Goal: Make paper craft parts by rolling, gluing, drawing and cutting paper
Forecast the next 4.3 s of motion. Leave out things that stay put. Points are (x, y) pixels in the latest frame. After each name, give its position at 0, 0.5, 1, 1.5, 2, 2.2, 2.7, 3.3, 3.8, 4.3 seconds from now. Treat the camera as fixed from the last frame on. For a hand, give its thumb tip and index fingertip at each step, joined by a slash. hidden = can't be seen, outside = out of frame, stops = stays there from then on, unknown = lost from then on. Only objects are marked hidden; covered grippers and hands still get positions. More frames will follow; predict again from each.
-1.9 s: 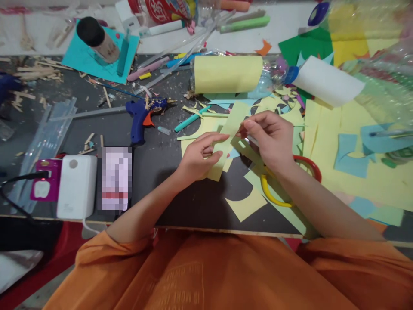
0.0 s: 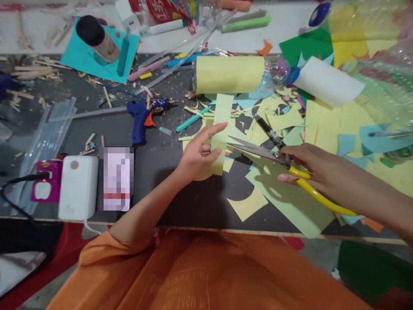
red and yellow handled scissors: (284, 161) (278, 160) (268, 159) (266, 158) (269, 159) (274, 158) (285, 152) (288, 150) (298, 153) (298, 153)
narrow pale green paper strip: (221, 135) (221, 139) (225, 140) (222, 141) (223, 142) (221, 122) (212, 117) (215, 127) (228, 139) (239, 156)
left hand: (223, 149)/(227, 125) (221, 149)/(229, 128) (223, 153)/(233, 131) (220, 153)/(233, 132) (222, 152)/(234, 132) (221, 148)/(230, 128) (212, 137)/(216, 126) (210, 132)/(204, 131) (221, 139)/(217, 139) (209, 155)/(206, 151)
right hand: (276, 171)/(276, 159) (273, 173)/(270, 157) (262, 170)/(260, 157) (259, 169)/(259, 156) (269, 173)/(264, 159) (272, 169)/(271, 157) (285, 163)/(287, 154) (289, 147)/(290, 155) (237, 134)/(240, 134) (245, 145)/(235, 139)

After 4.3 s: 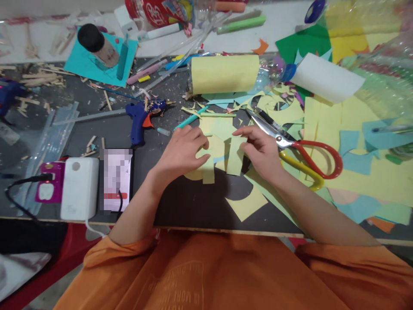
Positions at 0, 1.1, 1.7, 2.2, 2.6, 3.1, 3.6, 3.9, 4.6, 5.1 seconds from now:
narrow pale green paper strip: (236, 155) (217, 173) stops
wide pale green paper strip: (248, 150) (247, 132) (223, 149) (214, 124) (217, 120) (212, 133) (228, 127) (229, 129) (220, 158) (217, 156)
left hand: (207, 155)/(204, 151) (214, 145)/(212, 145) (222, 138)/(213, 139) (198, 122)/(186, 123) (191, 118)/(181, 123) (200, 125)/(187, 127) (202, 126)/(192, 123) (199, 131)/(198, 116) (209, 170)/(209, 160) (199, 161)/(203, 165)
right hand: (242, 144)/(232, 139) (240, 136)/(245, 127) (220, 157)/(221, 156) (248, 126)/(249, 125) (273, 121)/(271, 112) (250, 143)/(240, 134) (271, 119)/(281, 106) (286, 117)/(290, 107) (235, 165)/(224, 165) (235, 160)/(229, 161)

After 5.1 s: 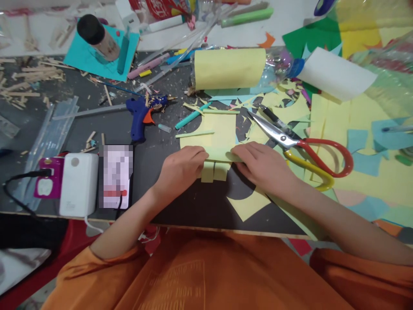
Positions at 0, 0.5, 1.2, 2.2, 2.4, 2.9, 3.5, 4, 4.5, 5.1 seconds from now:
wide pale green paper strip: (219, 154) (216, 149) (210, 148) (207, 150) (206, 150) (206, 149) (207, 148) (207, 148) (215, 147) (220, 155)
left hand: (200, 159)/(204, 162) (196, 151)/(192, 156) (192, 151)/(190, 157) (217, 182)/(209, 158) (216, 181)/(209, 158) (215, 180)/(208, 158) (215, 179)/(208, 156) (217, 180)/(208, 156) (218, 181)/(208, 156) (208, 170)/(212, 161)
right hand: (238, 158)/(231, 159) (238, 149)/(236, 151) (230, 149)/(229, 144) (212, 149)/(214, 149) (212, 149)/(215, 148) (213, 146)/(217, 148) (212, 145)/(214, 143) (216, 145)/(218, 143) (236, 145)/(240, 150) (232, 163)/(235, 161)

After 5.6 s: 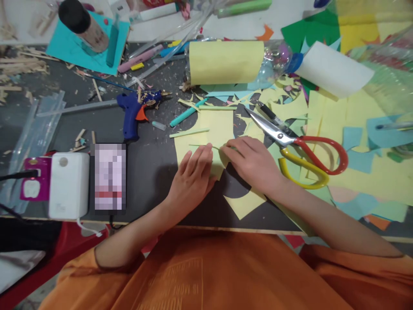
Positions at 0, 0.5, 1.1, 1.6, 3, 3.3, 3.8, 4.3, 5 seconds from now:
right hand: (231, 151)/(222, 152) (233, 153)/(225, 149) (230, 155)/(217, 151) (232, 156)/(218, 150) (230, 174)/(221, 150) (235, 174)/(227, 149) (245, 160)/(237, 152) (232, 156)/(224, 152) (239, 163)/(221, 154)

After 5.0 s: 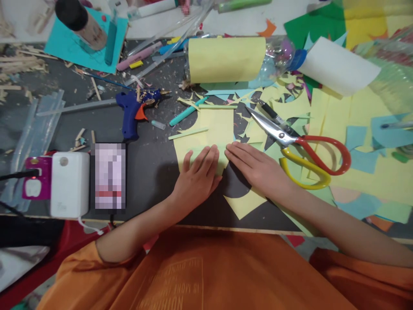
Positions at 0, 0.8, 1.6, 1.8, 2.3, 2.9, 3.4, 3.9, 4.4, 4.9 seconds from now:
wide pale green paper strip: (222, 154) (222, 152) (228, 152) (230, 152) (229, 151) (229, 153) (230, 153) (231, 154) (231, 153) (227, 155)
left hand: (217, 174)/(219, 152) (223, 178)/(226, 155) (222, 176)/(225, 154) (221, 176)/(224, 154) (221, 174)/(222, 155) (221, 172)/(227, 151) (220, 173)/(227, 153) stops
right hand: (239, 163)/(221, 153) (232, 171)/(220, 156) (232, 176)/(228, 151) (236, 174)/(235, 152) (254, 147)/(242, 144) (241, 149)/(231, 147) (244, 151)/(235, 149) (247, 149)/(236, 150) (245, 151)/(240, 153) (230, 172)/(223, 154)

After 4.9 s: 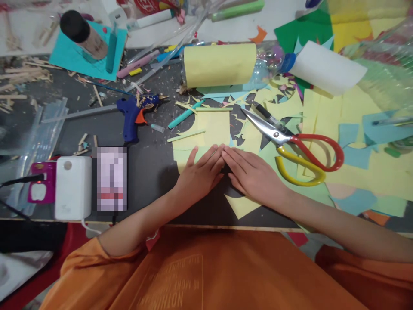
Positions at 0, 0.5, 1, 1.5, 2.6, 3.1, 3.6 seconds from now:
wide pale green paper strip: (225, 155) (226, 155) (222, 154) (213, 154) (213, 153) (233, 99) (243, 119)
left hand: (218, 172)/(227, 154) (219, 171)/(227, 152) (215, 174)/(218, 151) (194, 173)/(191, 150) (190, 154)/(189, 147) (206, 127)/(205, 140) (215, 147)/(207, 158)
right hand: (228, 171)/(220, 154) (231, 172)/(224, 154) (231, 171)/(226, 154) (236, 170)/(233, 152) (245, 137)/(236, 144) (242, 111)/(248, 92) (237, 98)/(242, 104)

